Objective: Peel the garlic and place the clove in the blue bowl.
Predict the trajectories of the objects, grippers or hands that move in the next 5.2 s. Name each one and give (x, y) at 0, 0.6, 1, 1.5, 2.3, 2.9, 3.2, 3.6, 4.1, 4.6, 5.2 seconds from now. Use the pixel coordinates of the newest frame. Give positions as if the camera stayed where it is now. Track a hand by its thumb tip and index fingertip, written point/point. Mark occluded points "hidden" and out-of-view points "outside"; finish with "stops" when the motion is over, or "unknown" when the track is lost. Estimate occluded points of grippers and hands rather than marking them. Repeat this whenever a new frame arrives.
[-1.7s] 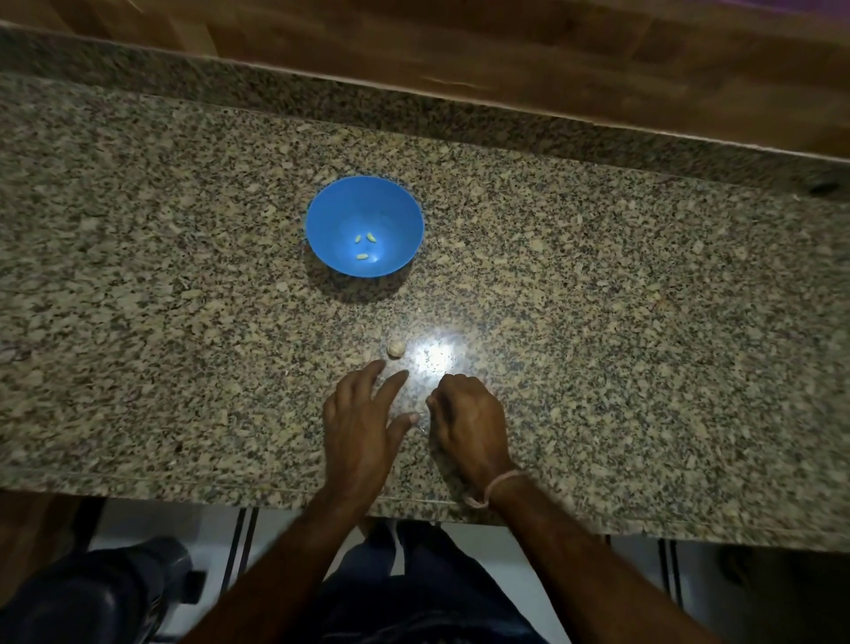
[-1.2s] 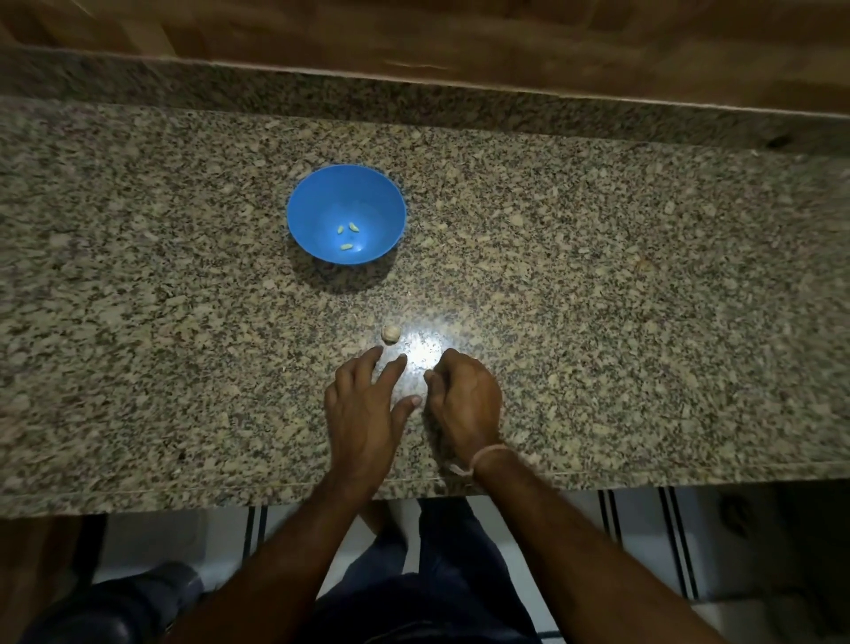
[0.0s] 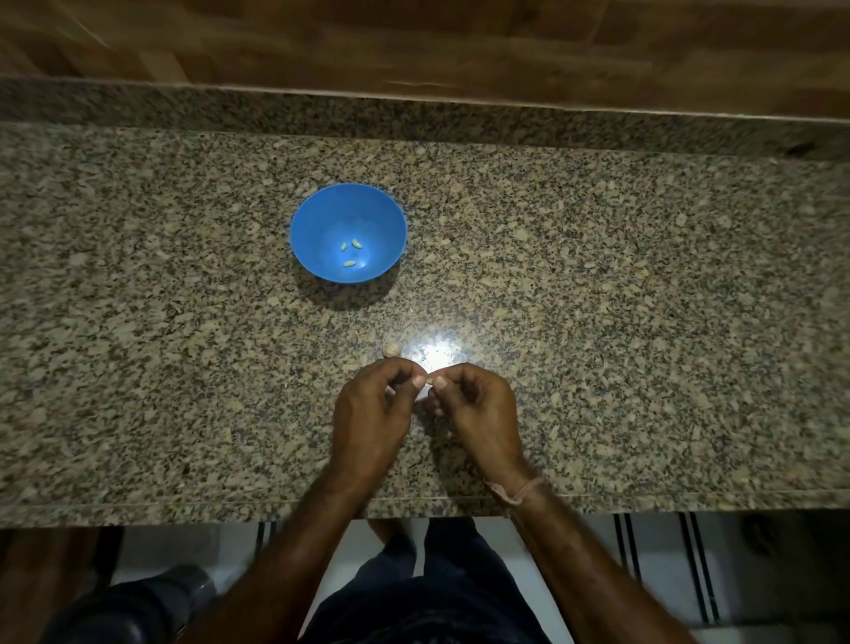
small garlic clove: (429, 381) (435, 391) (439, 393) (441, 388) (435, 392) (448, 376) (437, 378) (434, 378) (431, 377) (429, 375) (436, 373)
left hand: (417, 377)/(423, 379) (431, 390)/(433, 386) (426, 394)/(425, 396) (410, 388)/(419, 387) (426, 393)/(437, 390) (419, 392)/(423, 395) (429, 375)/(435, 373) (429, 377)/(434, 376) (424, 375)/(431, 375) (422, 374)/(430, 373) (421, 380)/(425, 392)

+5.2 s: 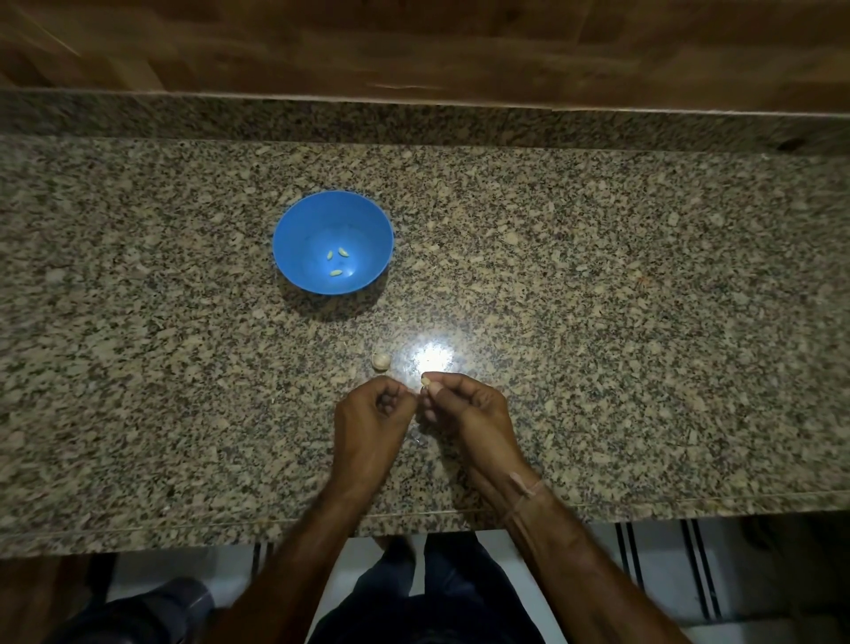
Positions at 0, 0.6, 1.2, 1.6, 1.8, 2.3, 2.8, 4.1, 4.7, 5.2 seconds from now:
left hand: (411, 393)/(415, 405) (407, 388)/(410, 403) (413, 388)/(415, 415) (412, 389)/(417, 415) (419, 393)/(418, 417) (411, 384)/(420, 416) (411, 384)/(421, 414) (417, 381)/(421, 404) (418, 388)/(425, 387) (423, 389)/(422, 395)
right hand: (429, 391)/(421, 383) (424, 390)/(418, 395) (423, 380)/(428, 419) (419, 389)/(434, 415) (428, 387)/(426, 419) (426, 386)/(429, 420) (428, 392)/(432, 427) (427, 391)/(422, 385) stops

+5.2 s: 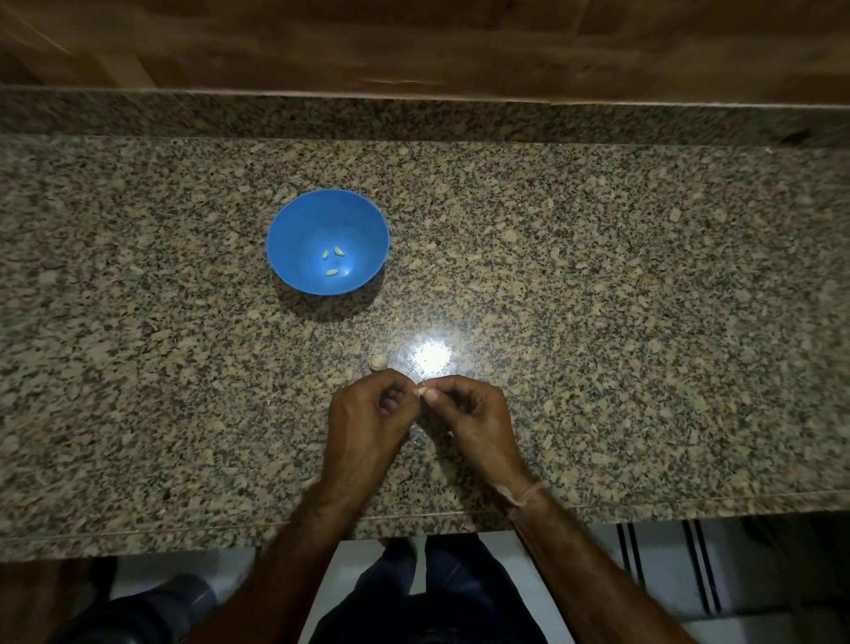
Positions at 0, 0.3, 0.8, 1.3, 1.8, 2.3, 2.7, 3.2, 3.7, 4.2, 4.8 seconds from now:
small garlic clove: (421, 392) (424, 391) (429, 385) (439, 380) (431, 383) (424, 385) (424, 385) (423, 386) (429, 389) (427, 389) (434, 384)
left hand: (419, 392)/(418, 397) (425, 394)/(421, 398) (421, 389)/(420, 394) (414, 383)/(419, 386) (424, 385)/(427, 387) (421, 386)/(422, 386) (417, 387)/(423, 385) (406, 383)/(415, 382) (421, 390)/(428, 384) (417, 386)/(426, 395) (434, 382)/(433, 385)
right hand: (427, 393)/(422, 387) (431, 391)/(425, 387) (440, 384)/(435, 381) (443, 384)/(443, 379) (439, 387)/(437, 377) (430, 389)/(428, 384) (434, 388)/(431, 383) (439, 391)/(435, 384) (437, 390)/(435, 387) (440, 392)/(433, 382) (442, 387)/(437, 380)

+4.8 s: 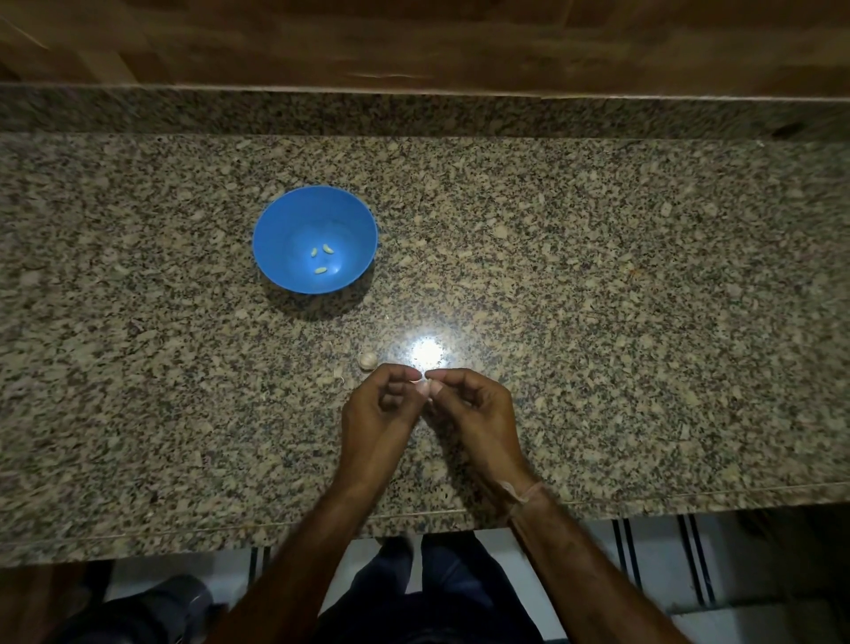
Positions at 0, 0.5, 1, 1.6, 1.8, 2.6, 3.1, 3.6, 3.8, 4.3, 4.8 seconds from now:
small garlic clove: (424, 382) (419, 384) hidden hidden hidden (288, 408) (288, 408) (288, 408) (288, 408) hidden hidden
bits of papery garlic skin: hidden hidden (423, 385) (409, 383) hidden hidden hidden hidden (396, 433) (141, 634) outside
left hand: (423, 380)/(422, 383) (414, 389)/(419, 382) (395, 380)/(397, 407) (355, 389)/(359, 389) (316, 394)/(301, 373) (361, 412)/(369, 398) (359, 415)/(370, 401) (363, 427)/(370, 418) (362, 437)/(363, 430) outside outside
right hand: (432, 385)/(427, 378) (427, 387)/(423, 377) (435, 387)/(429, 382) (416, 398)/(410, 376) (416, 391)/(405, 364) (417, 408)/(403, 391) (404, 413)/(400, 396) (396, 420)/(398, 425) (411, 435)/(405, 442) (148, 636)/outside outside

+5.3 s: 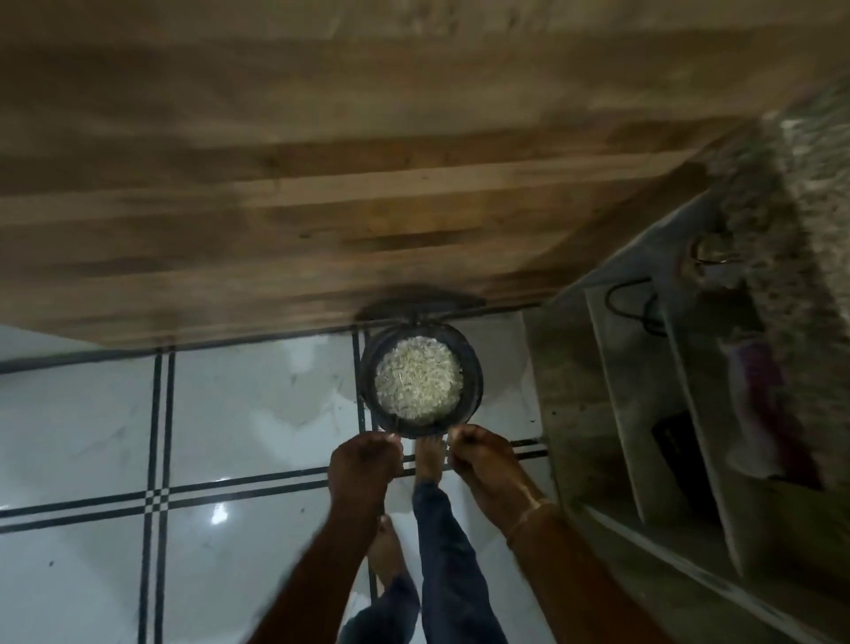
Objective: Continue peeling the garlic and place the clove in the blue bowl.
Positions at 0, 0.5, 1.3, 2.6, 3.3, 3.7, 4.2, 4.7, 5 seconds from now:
bits of papery garlic skin: (453, 433) (424, 400) hidden hidden hidden hidden hidden hidden hidden
left hand: (397, 450)/(403, 450) (418, 400)/(414, 403) (423, 378)/(421, 381) outside outside outside outside outside outside
right hand: (452, 450)/(448, 447) (434, 409)/(432, 403) (428, 389)/(433, 375) outside outside outside outside outside outside

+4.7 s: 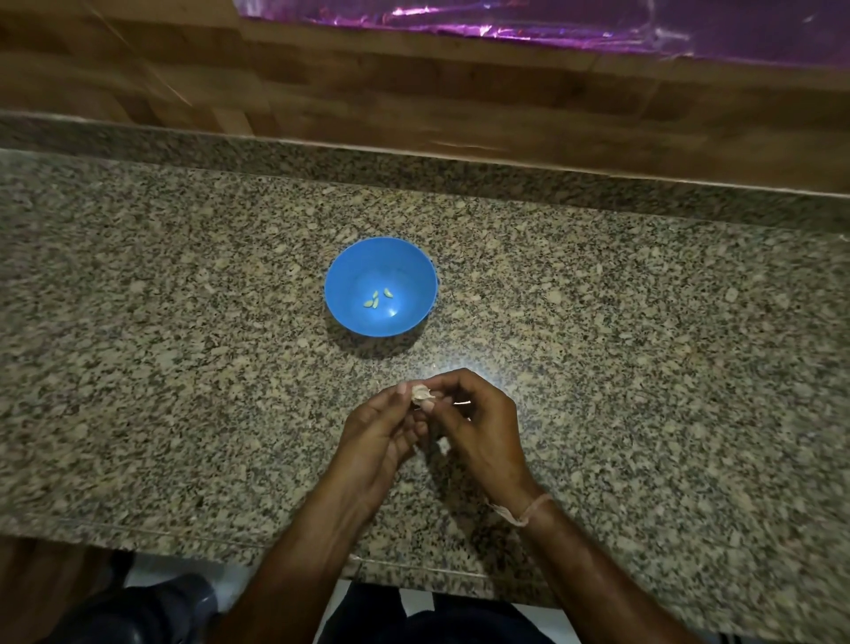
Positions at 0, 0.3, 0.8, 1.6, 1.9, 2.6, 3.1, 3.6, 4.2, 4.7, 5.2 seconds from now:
partial garlic bulb: (421, 394) (420, 397) (421, 410) (406, 409) stops
small garlic clove: hidden hidden hidden (450, 443) (445, 451) (444, 447) (431, 458) stops
left hand: (407, 386)/(427, 386) (415, 390)/(431, 385) (418, 398)/(426, 400) (412, 440)/(404, 421) (420, 459)/(410, 428) (418, 466)/(410, 430) (425, 455)/(427, 458) (429, 451)/(432, 462) (417, 444)/(415, 459) (418, 444)/(415, 463) (422, 454)/(429, 462)
right hand: (428, 401)/(425, 388) (425, 399)/(424, 390) (428, 409)/(429, 411) (453, 448)/(452, 448) (456, 457)/(448, 459) (454, 448)/(445, 452) (436, 467)/(432, 462) (443, 450)/(442, 462) (429, 448)/(435, 470) (434, 445)/(438, 467) (444, 449)/(450, 468)

